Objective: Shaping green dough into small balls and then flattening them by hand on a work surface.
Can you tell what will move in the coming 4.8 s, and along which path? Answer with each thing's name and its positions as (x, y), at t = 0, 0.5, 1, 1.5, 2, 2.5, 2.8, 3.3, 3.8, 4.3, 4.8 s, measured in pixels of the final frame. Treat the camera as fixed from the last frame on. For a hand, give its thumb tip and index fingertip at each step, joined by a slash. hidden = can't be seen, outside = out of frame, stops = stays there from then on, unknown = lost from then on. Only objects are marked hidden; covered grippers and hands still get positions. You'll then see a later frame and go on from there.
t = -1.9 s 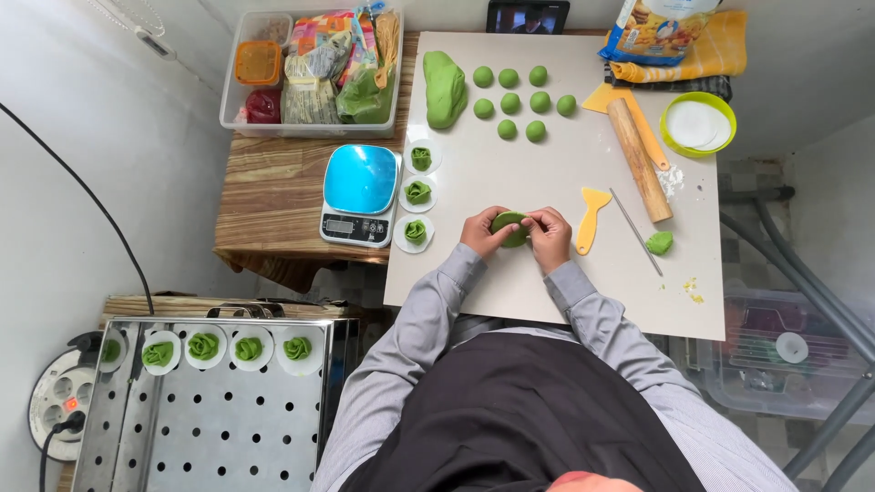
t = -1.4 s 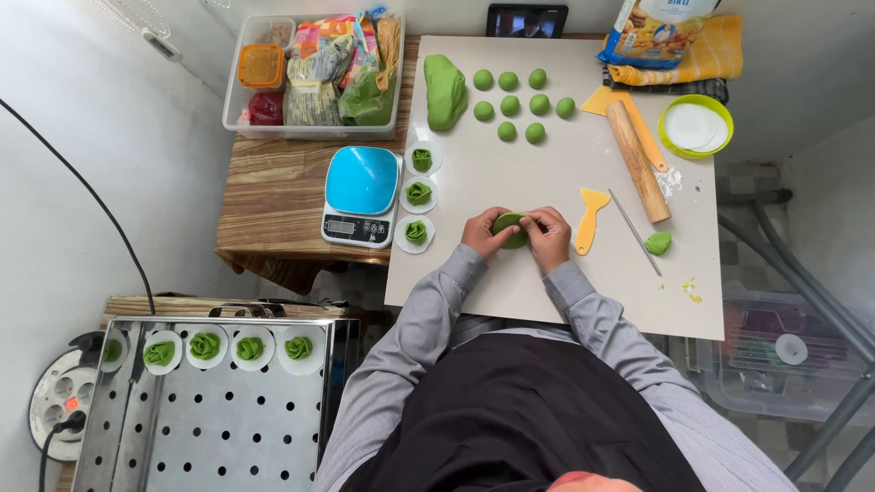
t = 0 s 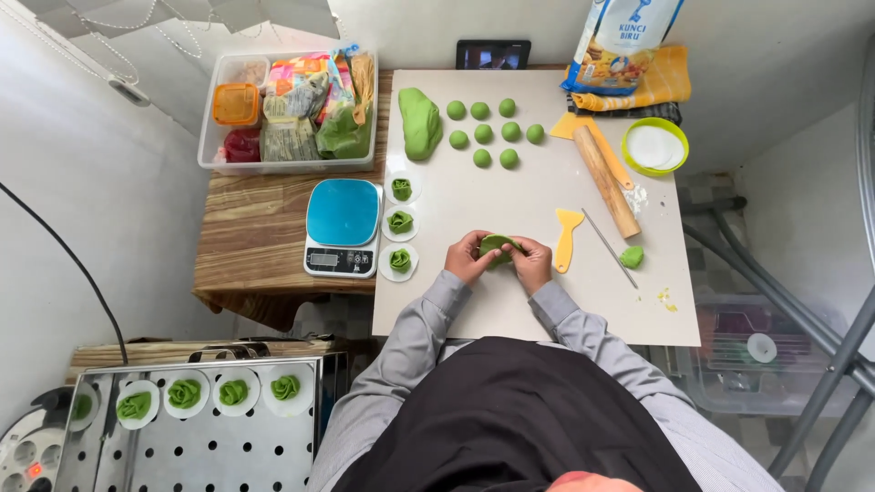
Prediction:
flattened green dough disc: (496, 249) (492, 250) (497, 256) (496, 268) (498, 256) (491, 259) (494, 259) (499, 258) (498, 256) (496, 250) (501, 246)

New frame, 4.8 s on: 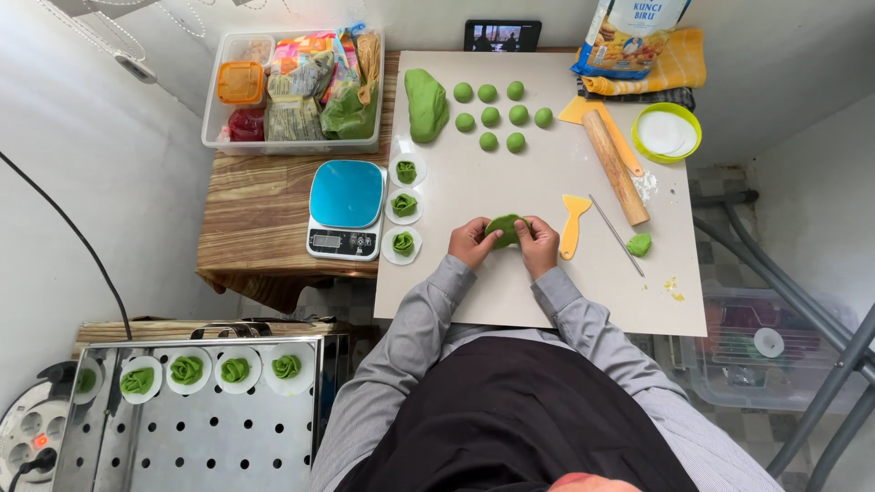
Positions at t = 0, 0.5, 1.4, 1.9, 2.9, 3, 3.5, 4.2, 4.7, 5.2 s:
right hand: (518, 219)/(514, 225) (511, 222)/(509, 223) (505, 225)/(507, 230) (512, 220)/(511, 225) (510, 227)/(506, 228) (507, 227)/(508, 212) (513, 223)/(513, 220) (499, 228)/(502, 226) (505, 226)/(505, 233) (516, 220)/(512, 228)

